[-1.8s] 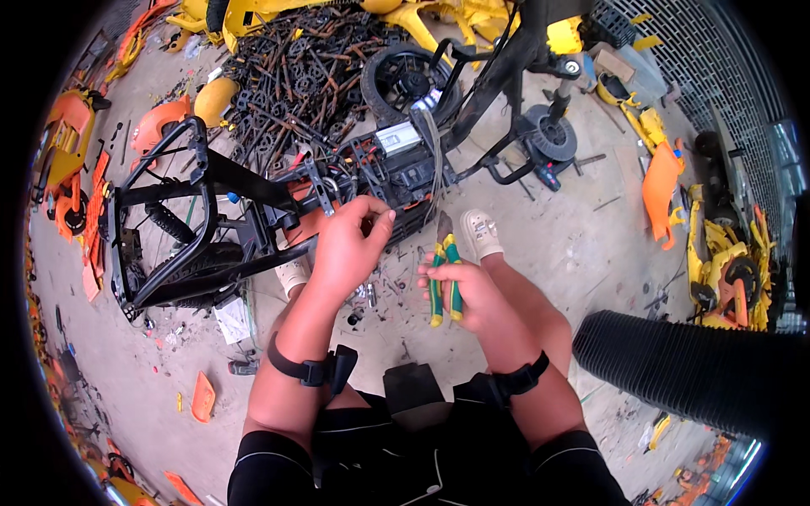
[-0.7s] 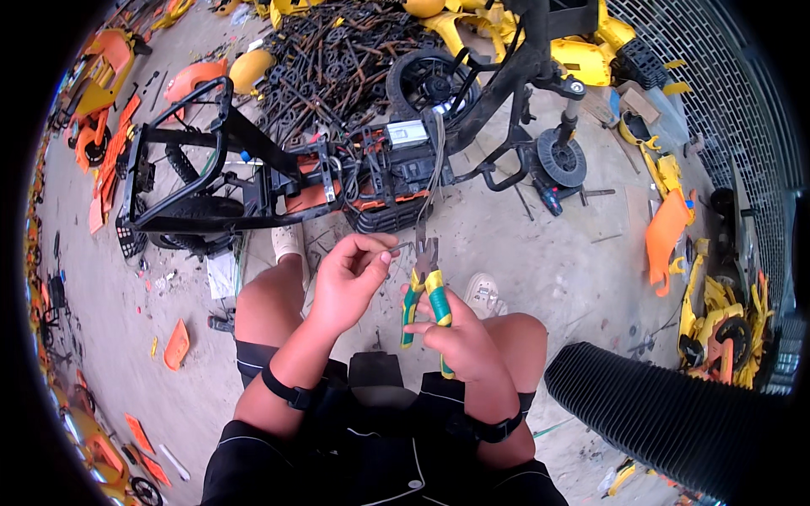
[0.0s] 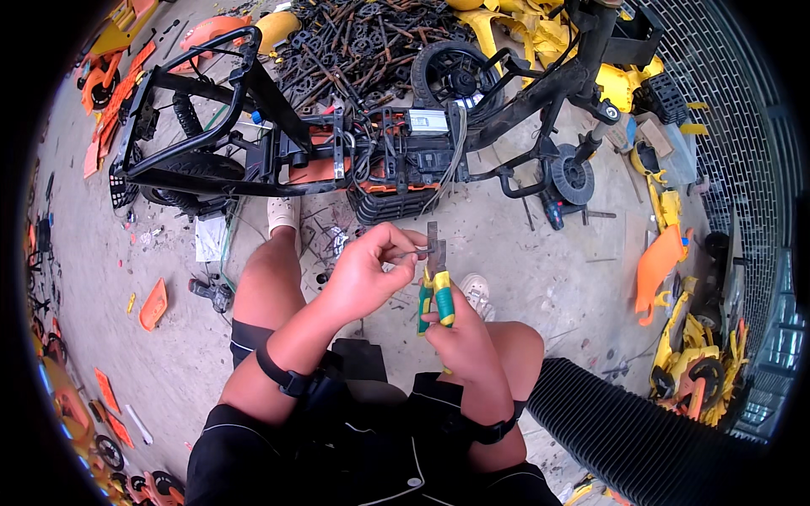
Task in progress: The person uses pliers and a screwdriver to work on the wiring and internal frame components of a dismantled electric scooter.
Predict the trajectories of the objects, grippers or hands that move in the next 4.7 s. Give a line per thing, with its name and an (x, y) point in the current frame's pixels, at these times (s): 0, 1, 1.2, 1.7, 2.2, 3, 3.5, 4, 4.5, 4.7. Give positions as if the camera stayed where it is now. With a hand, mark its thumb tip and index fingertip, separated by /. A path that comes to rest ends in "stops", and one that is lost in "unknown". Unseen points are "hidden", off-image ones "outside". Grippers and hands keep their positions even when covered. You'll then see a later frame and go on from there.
green and yellow pliers: (437, 281) (435, 281) (434, 280) (430, 279) (470, 278) (431, 282) (425, 286) (424, 284) (422, 281) (429, 277)
left hand: (412, 261)/(409, 255) (409, 259)/(404, 254) (409, 257)/(402, 252) (406, 256)/(399, 251) (404, 253)/(398, 245) (399, 235)/(407, 230) (414, 252)/(411, 242) stops
right hand: (430, 327)/(430, 280) (413, 320)/(426, 286) (410, 314)/(423, 282) (406, 310)/(421, 290) (454, 299)/(452, 270) (424, 320)/(420, 279) (412, 321)/(412, 284) (413, 319)/(413, 288) (417, 319)/(420, 280) (413, 316)/(421, 284)

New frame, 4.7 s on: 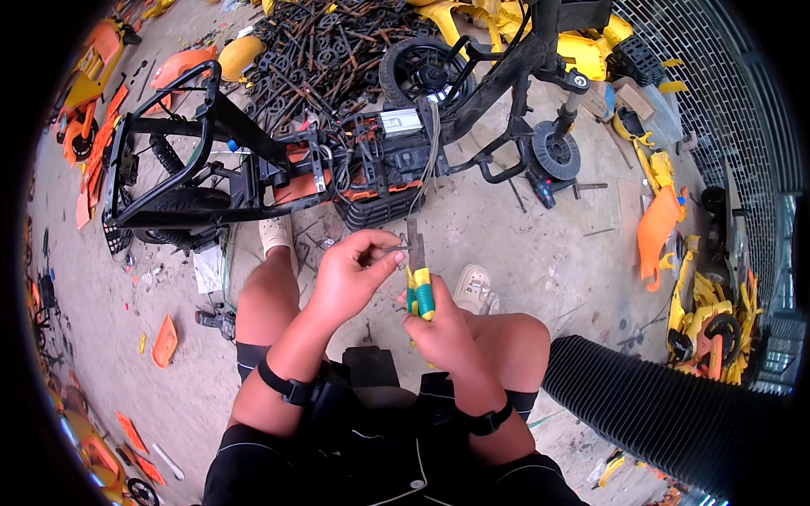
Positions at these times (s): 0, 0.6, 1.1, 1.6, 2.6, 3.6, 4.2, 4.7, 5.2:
green and yellow pliers: (419, 276) (415, 276) (418, 272) (460, 271) (457, 278) (406, 272) (398, 268) (379, 266) (383, 266)
small thin metal wire piece: (400, 248) (401, 247) (403, 243) (402, 238) (425, 246) (384, 226) (383, 228) (361, 226) (363, 226)
left hand: (398, 258)/(396, 247) (394, 251)/(395, 247) (398, 249)/(396, 246) (398, 242)/(395, 237) (415, 245)/(416, 236) (384, 239)/(382, 202) (385, 236)/(383, 201) (367, 235)/(373, 204) (368, 235)/(376, 208)
right hand: (409, 316)/(412, 284) (400, 305)/(408, 283) (405, 295)/(410, 282) (446, 291)/(440, 264) (446, 301)/(441, 273) (398, 310)/(388, 274) (388, 308)/(384, 272) (380, 308)/(371, 274) (384, 308)/(374, 274)

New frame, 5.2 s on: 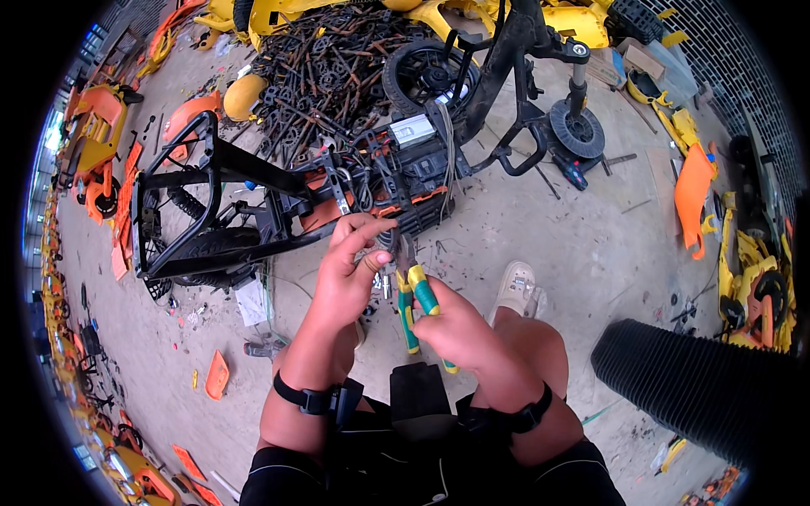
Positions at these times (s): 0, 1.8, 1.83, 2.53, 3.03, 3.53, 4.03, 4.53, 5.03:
green and yellow pliers: (411, 282) (404, 274) (404, 275) (400, 274) (394, 275) (390, 277) (396, 274) (404, 264) (407, 277)
small thin metal wire piece: (382, 247) (383, 240) (383, 240) (379, 240) (371, 242) (368, 243) (372, 241) (382, 228) (386, 238)
left hand: (389, 254)/(392, 226) (380, 245)/(377, 237) (380, 245)/(378, 237) (376, 245)/(373, 238) (367, 247)/(364, 240) (364, 248)/(360, 241) (365, 244)/(364, 236) (379, 235)/(376, 225) (380, 240)/(380, 233)
right hand: (417, 325)/(404, 292) (407, 320)/(403, 264) (407, 320)/(403, 264) (389, 324)/(401, 265) (374, 318)/(381, 280) (369, 311)/(377, 290) (374, 305)/(386, 284) (391, 297)/(404, 269) (407, 314)/(398, 282)

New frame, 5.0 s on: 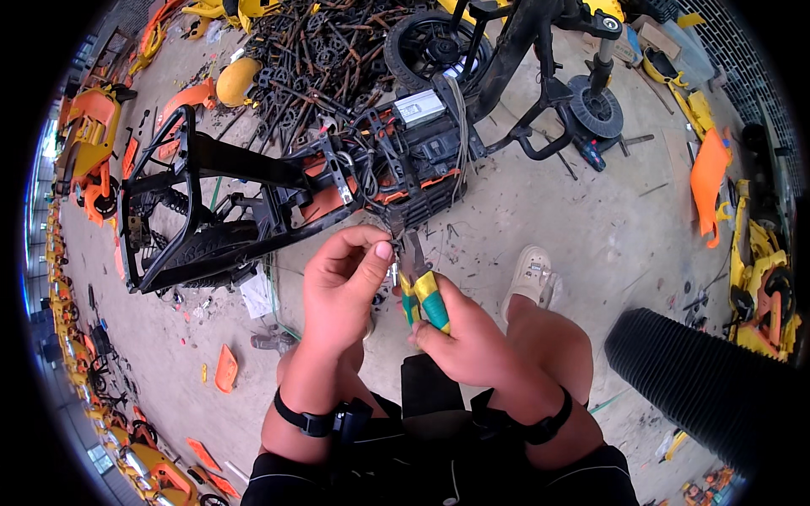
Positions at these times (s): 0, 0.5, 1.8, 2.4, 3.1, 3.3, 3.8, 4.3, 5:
green and yellow pliers: (419, 283) (427, 277) (448, 264) (419, 270) (423, 266) (421, 267) (423, 272) (417, 273) (416, 269)
small thin metal wire piece: (394, 243) (403, 242) (383, 231) (398, 224) (405, 229) (402, 231) (397, 239) (395, 240) hidden
left hand: (386, 247)/(387, 237) (397, 247)/(395, 235) (380, 239)/(376, 229) (392, 232)/(390, 224) (403, 237)/(400, 228) (400, 239)/(398, 234) (395, 249)/(391, 237) (391, 250)/(390, 246) (400, 242)/(398, 221)
right hand: (420, 326)/(409, 289) (430, 321)/(418, 281) (442, 301)/(429, 255) (422, 315)/(414, 267) (423, 311)/(427, 249) (423, 310)/(425, 252) (418, 317)/(420, 259) (426, 316)/(420, 254) (411, 304)/(418, 247)

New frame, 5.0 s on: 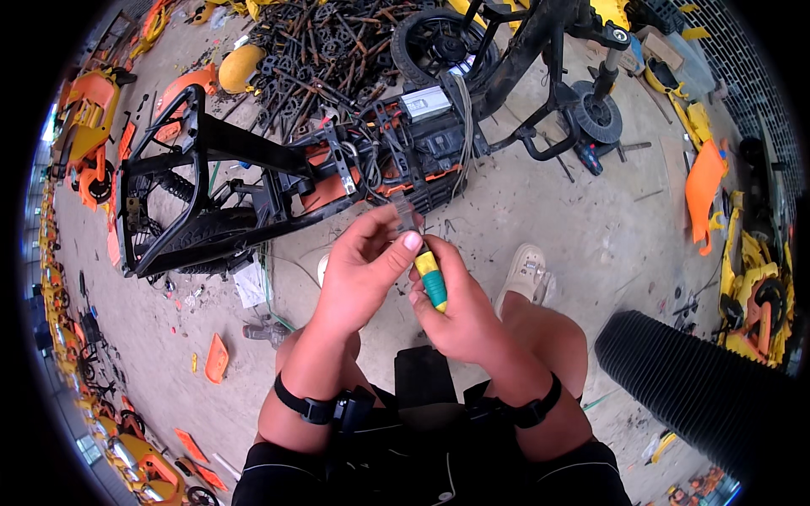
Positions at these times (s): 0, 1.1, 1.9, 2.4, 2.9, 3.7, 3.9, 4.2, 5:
green and yellow pliers: (424, 259) (414, 239) (412, 243) (410, 243) (413, 249) stops
left hand: (413, 231)/(409, 211) (386, 216)/(381, 222) (382, 219)/(374, 225) (381, 217)/(373, 220) (390, 222)/(383, 225) (388, 218)/(383, 223) (387, 217)/(382, 222) (385, 216)/(380, 221) (394, 221)/(388, 226)
right hand: (417, 294)/(426, 238) (412, 286)/(422, 263) (411, 285)/(421, 270) (406, 294)/(405, 279) (411, 300)/(406, 279) (408, 299)/(415, 273) (408, 294)/(419, 274) (410, 290)/(417, 271) (410, 298)/(426, 246)

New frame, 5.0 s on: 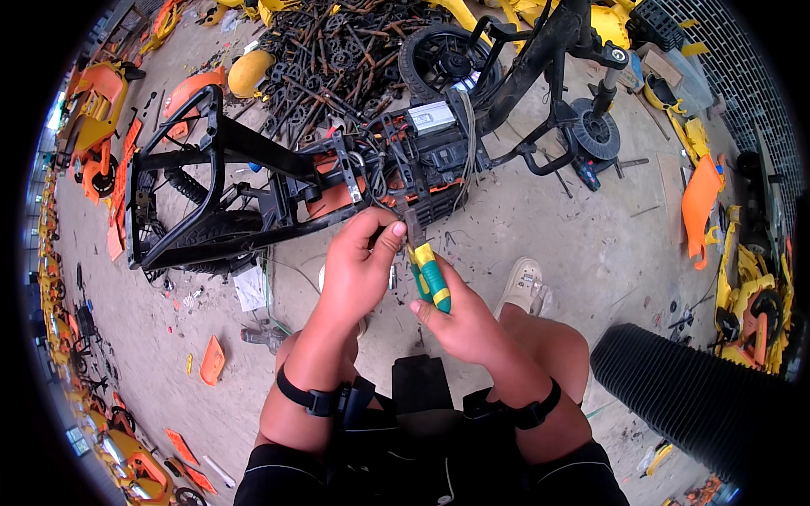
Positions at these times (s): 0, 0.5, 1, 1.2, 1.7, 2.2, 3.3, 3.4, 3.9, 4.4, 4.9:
left hand: (402, 227)/(395, 232) (398, 233)/(393, 235) (397, 233)/(390, 235) (398, 231)/(391, 235) (388, 234)/(408, 208) (382, 231)/(401, 206) (386, 222)/(404, 198) (385, 219)/(405, 194) (384, 212)/(411, 194) (394, 207)/(417, 191) (383, 200)/(414, 198)
right hand: (414, 302)/(430, 253) (419, 305)/(432, 253) (424, 306)/(434, 256) (425, 305)/(435, 256) (410, 323)/(410, 278) (401, 324)/(393, 291) (399, 303)/(401, 292) (398, 301)/(400, 289) (401, 300)/(402, 283) (406, 296)/(408, 277) (407, 298)/(407, 286)

